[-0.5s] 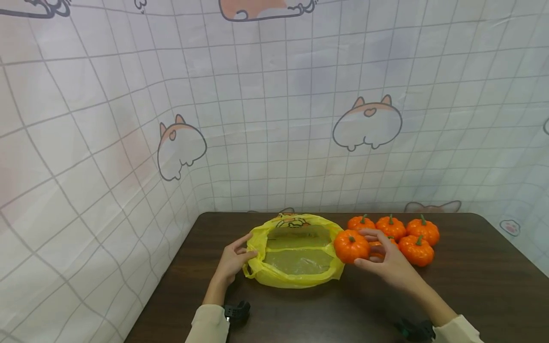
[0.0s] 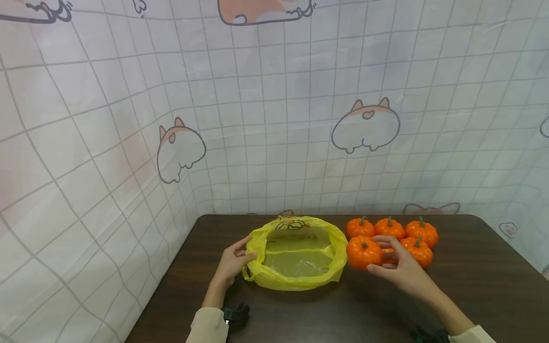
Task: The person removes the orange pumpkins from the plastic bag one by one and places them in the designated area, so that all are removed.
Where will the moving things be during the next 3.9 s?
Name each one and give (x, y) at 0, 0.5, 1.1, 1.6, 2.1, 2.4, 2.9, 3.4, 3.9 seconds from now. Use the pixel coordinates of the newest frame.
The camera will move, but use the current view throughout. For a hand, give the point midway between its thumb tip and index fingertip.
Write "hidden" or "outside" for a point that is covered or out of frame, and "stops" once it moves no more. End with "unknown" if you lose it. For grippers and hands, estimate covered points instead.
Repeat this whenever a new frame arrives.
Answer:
small orange pumpkin: (364, 252) (373, 256) (388, 264) (403, 268) (410, 274) stops
right hand: (365, 247) (374, 250) (389, 259) (402, 263) (409, 268) stops

